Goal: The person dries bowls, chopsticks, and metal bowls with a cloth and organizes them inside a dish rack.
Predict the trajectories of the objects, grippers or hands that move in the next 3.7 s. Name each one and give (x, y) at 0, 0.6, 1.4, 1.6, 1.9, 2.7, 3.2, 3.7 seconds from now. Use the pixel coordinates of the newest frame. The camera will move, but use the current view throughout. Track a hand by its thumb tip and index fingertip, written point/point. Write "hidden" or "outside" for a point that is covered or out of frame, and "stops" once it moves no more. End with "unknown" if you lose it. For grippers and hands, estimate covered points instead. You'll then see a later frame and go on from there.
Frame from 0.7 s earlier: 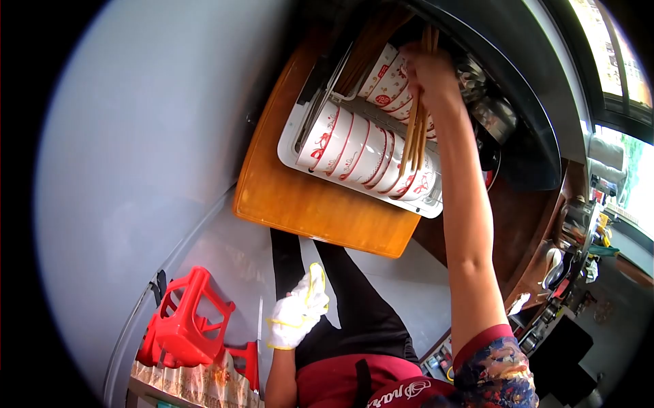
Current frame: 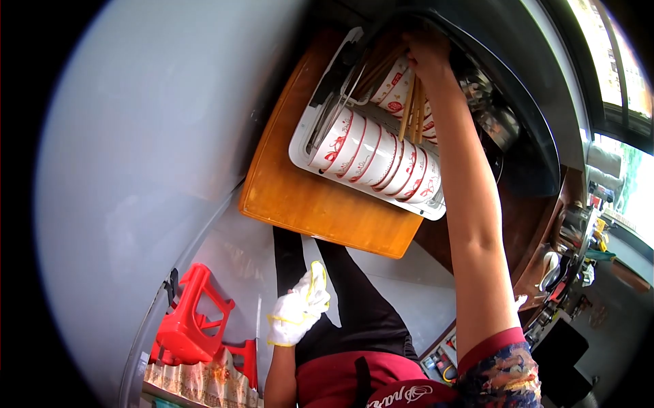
bunch of wooden chopsticks: (416, 90) (439, 93) (399, 87) (384, 82) (390, 91) (445, 248) (463, 347) (450, 375)
white cloth with yellow trim: (299, 307) (300, 309) (303, 308) (299, 307) (295, 307) (285, 311) (448, 345) (525, 312)
left hand: (305, 284)/(319, 273) (303, 288)/(317, 278) (305, 288)/(317, 279) (305, 285)/(315, 278) (300, 284)/(310, 277) (311, 303)/(319, 298) (463, 330)/(463, 326) (522, 320)/(529, 310)
right hand: (405, 23)/(405, 25) (419, 85)/(418, 91) (409, 19)/(404, 23) (398, 8)/(398, 14) (408, 20)/(404, 28) (492, 216)/(484, 217) (483, 330)/(480, 329) (465, 365)/(463, 363)

